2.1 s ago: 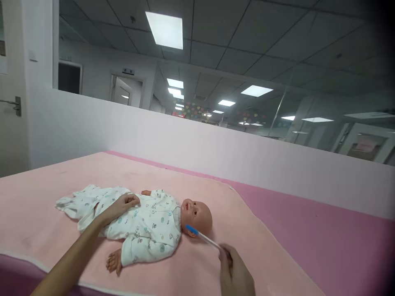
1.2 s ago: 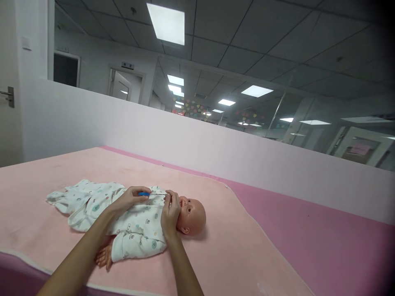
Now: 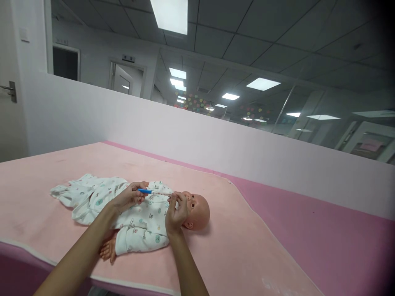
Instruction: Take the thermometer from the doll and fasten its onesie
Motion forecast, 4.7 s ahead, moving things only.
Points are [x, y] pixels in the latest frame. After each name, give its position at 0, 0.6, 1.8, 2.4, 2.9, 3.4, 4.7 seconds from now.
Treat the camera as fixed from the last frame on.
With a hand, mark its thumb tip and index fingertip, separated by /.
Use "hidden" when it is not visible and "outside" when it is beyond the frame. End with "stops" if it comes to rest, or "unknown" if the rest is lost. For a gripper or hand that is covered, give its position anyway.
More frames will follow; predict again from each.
thermometer with blue cap: [155, 193] [157, 191] [186, 255] [210, 248] [210, 256] stops
white patterned onesie: [128, 216] [128, 216] [128, 216] [128, 211] [124, 208] stops
left hand: [142, 193]/[143, 191] [153, 198]/[153, 195] [156, 200]/[159, 197] [170, 209]/[171, 208] [163, 204]/[163, 206] [163, 205]/[168, 205] [160, 206]/[164, 206]
right hand: [175, 196]/[173, 195] [164, 180]/[161, 187] [180, 244]/[179, 252] [200, 257]/[207, 246] [163, 197]/[158, 191] [167, 209]/[163, 196] [165, 209]/[159, 199]

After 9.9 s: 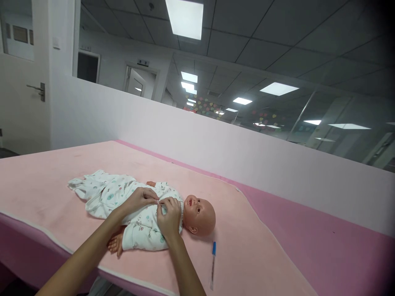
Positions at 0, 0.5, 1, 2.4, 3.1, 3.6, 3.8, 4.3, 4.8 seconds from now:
left hand: [159, 201]/[160, 201] [157, 200]/[159, 202] [157, 204]/[160, 203] [143, 196]/[139, 199] [144, 199]/[145, 200] [142, 201]/[143, 199] [143, 200]/[141, 199] [142, 200]/[139, 201] [141, 199]/[135, 204]

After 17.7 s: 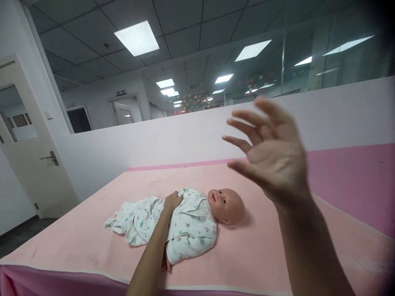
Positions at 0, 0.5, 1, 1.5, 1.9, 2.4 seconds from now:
right hand: [230, 162]/[251, 110] [229, 188]/[226, 194] [227, 192]/[225, 193] [224, 191]/[220, 193] [224, 193]/[218, 194] [225, 192]/[218, 189]

